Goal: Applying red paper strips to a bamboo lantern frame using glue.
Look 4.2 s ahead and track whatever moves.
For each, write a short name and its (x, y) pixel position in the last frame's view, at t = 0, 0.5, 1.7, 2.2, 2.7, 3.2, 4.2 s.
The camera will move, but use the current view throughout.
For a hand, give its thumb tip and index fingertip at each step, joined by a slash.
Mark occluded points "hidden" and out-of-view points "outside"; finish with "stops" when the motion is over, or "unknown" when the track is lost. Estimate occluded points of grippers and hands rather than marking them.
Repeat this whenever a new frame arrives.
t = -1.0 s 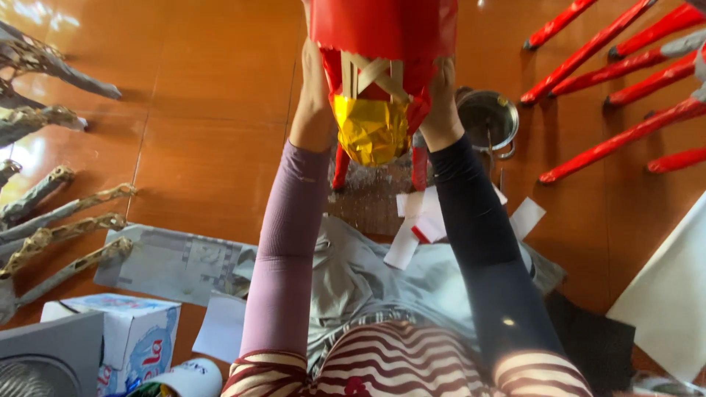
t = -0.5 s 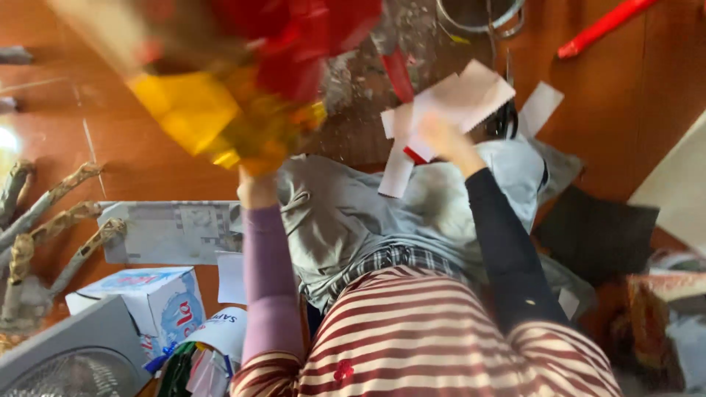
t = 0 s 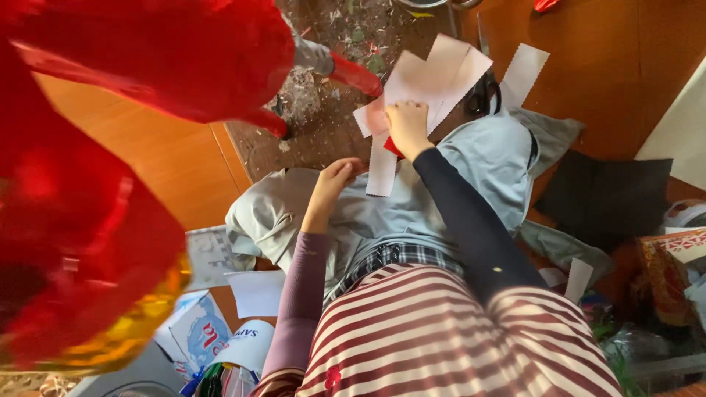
white-backed paper strip: (374, 116) (355, 127) hidden (361, 131) (362, 123) (355, 122) (359, 136)
thin dark glue brush: (453, 20) (453, 20) (417, 165) (309, 145) (332, 192) (320, 141) (317, 153)
left hand: (350, 163)/(359, 159) (351, 147)/(358, 139) (352, 139)/(354, 135) (367, 143)/(373, 143) (366, 137)/(374, 133) (360, 137)/(364, 132) (352, 138)/(360, 130)
right hand: (386, 115)/(386, 112) (392, 96)/(401, 98) (437, 137)/(422, 134) (380, 145)/(366, 132) (395, 199)/(387, 189) (386, 149)/(370, 132) (374, 152)/(366, 141)

